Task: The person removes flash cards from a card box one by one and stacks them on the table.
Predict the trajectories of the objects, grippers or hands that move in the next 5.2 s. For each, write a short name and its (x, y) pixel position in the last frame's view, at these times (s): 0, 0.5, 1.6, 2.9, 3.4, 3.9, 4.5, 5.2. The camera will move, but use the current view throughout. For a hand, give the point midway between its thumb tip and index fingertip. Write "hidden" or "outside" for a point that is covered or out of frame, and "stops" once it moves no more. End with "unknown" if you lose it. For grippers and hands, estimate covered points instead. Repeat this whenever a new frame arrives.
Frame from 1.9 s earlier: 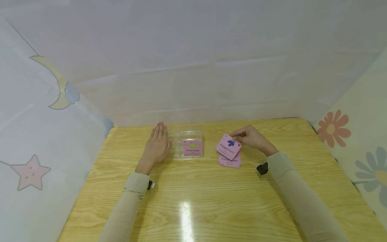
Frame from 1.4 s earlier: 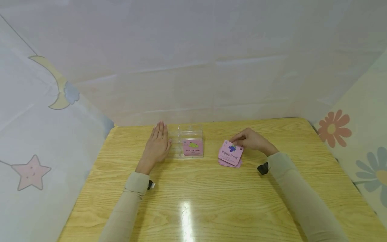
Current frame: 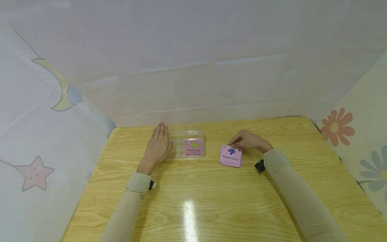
right hand: (235, 146) (234, 146) (229, 138) (215, 138) (206, 143) (196, 151) (194, 148) (193, 146)

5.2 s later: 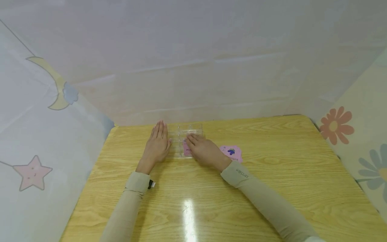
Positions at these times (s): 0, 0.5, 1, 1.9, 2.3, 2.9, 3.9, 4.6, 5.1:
pink marrow flash card: (187, 149) (187, 149) (187, 149) (189, 149) (189, 149) (190, 150) (191, 145) (197, 140) (205, 145)
right hand: (192, 145) (193, 144) (193, 143) (193, 144) (192, 144) (191, 145) (192, 139) (201, 132) (210, 135)

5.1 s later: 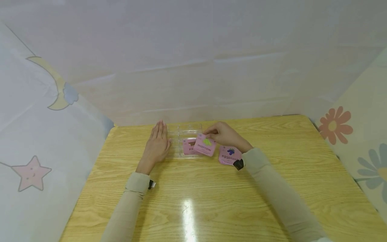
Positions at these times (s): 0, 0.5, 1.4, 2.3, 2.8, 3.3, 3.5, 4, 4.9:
pink marrow flash card: (205, 145) (217, 148) (228, 152) stops
right hand: (210, 135) (223, 137) (235, 142) (234, 144) (234, 144) (234, 143) (234, 141) (231, 139) (217, 137)

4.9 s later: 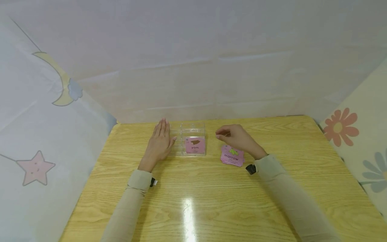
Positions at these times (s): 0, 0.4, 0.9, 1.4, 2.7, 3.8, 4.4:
right hand: (220, 136) (214, 135) (205, 137) (197, 143) stops

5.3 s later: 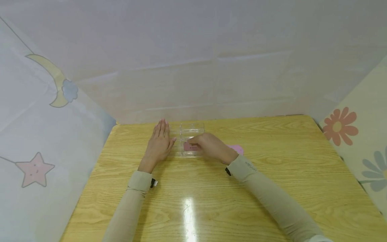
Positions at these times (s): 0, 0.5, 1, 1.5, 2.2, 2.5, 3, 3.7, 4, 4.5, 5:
pink yam flash card: (192, 146) (196, 140) (202, 142) (211, 144) (225, 147) (229, 149) (233, 150) (233, 154) stops
right hand: (195, 146) (201, 136) (208, 134) (218, 135) (233, 137) (237, 139) (241, 140) (239, 145) (239, 145) (237, 143) (237, 141)

